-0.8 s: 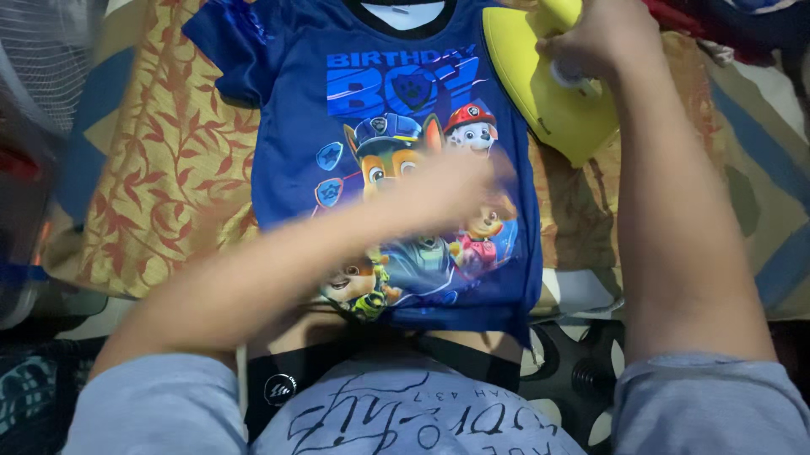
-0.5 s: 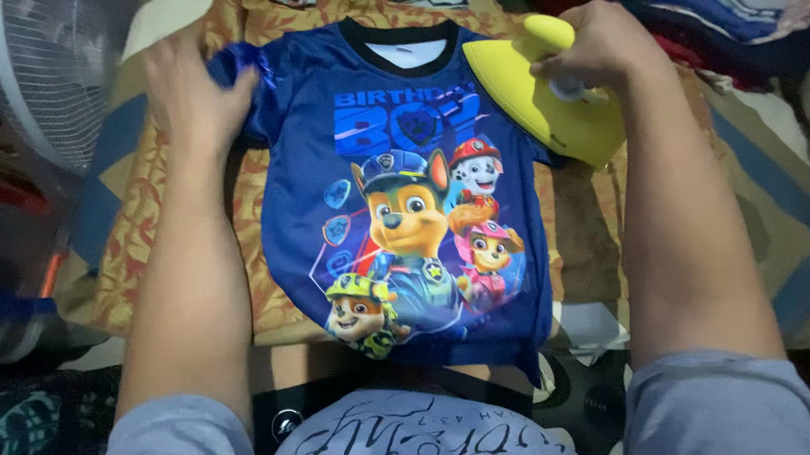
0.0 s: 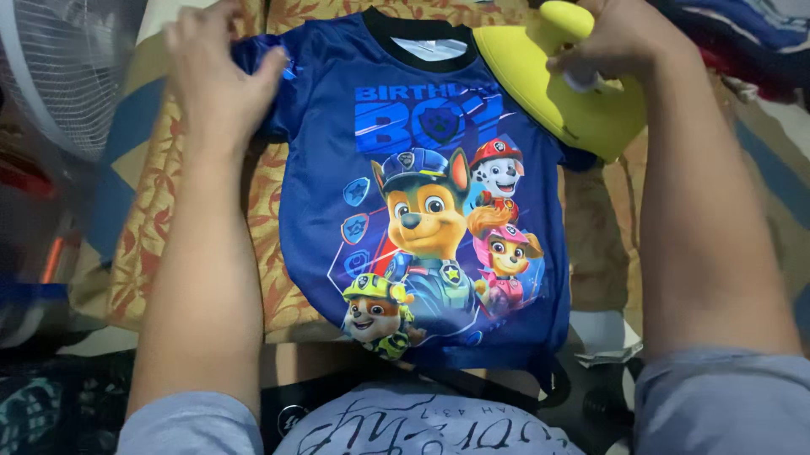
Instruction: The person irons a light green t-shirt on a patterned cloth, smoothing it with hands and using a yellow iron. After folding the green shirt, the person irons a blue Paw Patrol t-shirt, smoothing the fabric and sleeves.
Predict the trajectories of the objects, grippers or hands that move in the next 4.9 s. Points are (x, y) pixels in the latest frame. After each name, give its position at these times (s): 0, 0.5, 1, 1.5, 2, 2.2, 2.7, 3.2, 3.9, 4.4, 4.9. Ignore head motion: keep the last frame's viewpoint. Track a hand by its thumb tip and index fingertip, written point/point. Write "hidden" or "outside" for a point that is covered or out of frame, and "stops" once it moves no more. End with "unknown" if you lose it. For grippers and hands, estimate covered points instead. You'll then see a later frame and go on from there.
yellow iron: (564, 81) (561, 71) (512, 94) (459, 91) (470, 100) (430, 120) (427, 112) (385, 103) (365, 93) (352, 95) (331, 88)
blue Paw Patrol t-shirt: (424, 190) (424, 180) (424, 172) (415, 170) (414, 179) stops
left hand: (281, 66)/(228, 8) (267, 38)/(244, 35) (276, 37)/(252, 19) (284, 44)/(256, 29) (369, 98)/(348, 50) (358, 98)/(347, 60) (275, 92)/(229, 54) (259, 99)/(235, 71) (271, 115)/(253, 111) (247, 98)/(232, 89) (196, 41)/(195, 44)
right hand: (559, 66)/(568, 27) (556, 59)/(589, 22) (490, 59)/(523, 37) (436, 64)/(450, 18) (445, 72)/(479, 35) (412, 101)/(447, 67) (409, 78)/(439, 32) (371, 56)/(390, 33) (349, 52)/(356, 13) (329, 60)/(319, 17) (308, 55)/(306, 16)

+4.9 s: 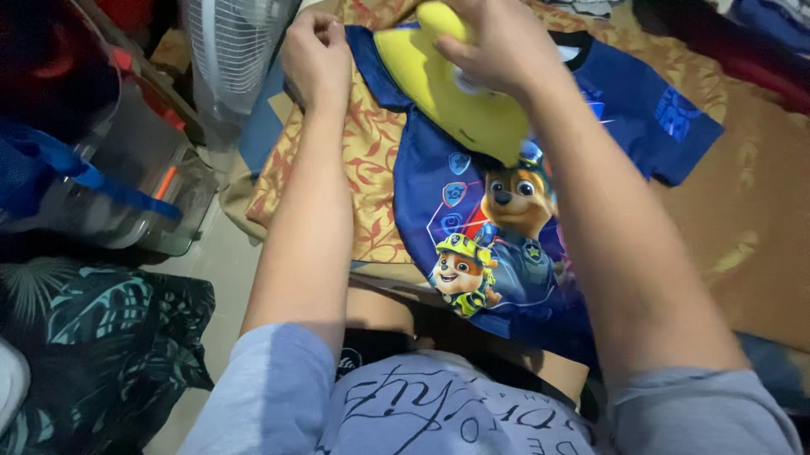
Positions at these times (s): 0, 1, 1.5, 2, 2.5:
yellow iron: (453, 83) (519, 102) (569, 179) (577, 203) (582, 180)
left hand: (334, 26)/(331, 28) (362, 29)/(359, 25) (426, 81)/(421, 46) (465, 165)/(463, 124) (457, 177)/(456, 131)
right hand: (441, 50)/(445, 13) (513, 64)/(526, 21) (570, 151)/(591, 110) (579, 165)/(605, 129) (588, 147)/(614, 118)

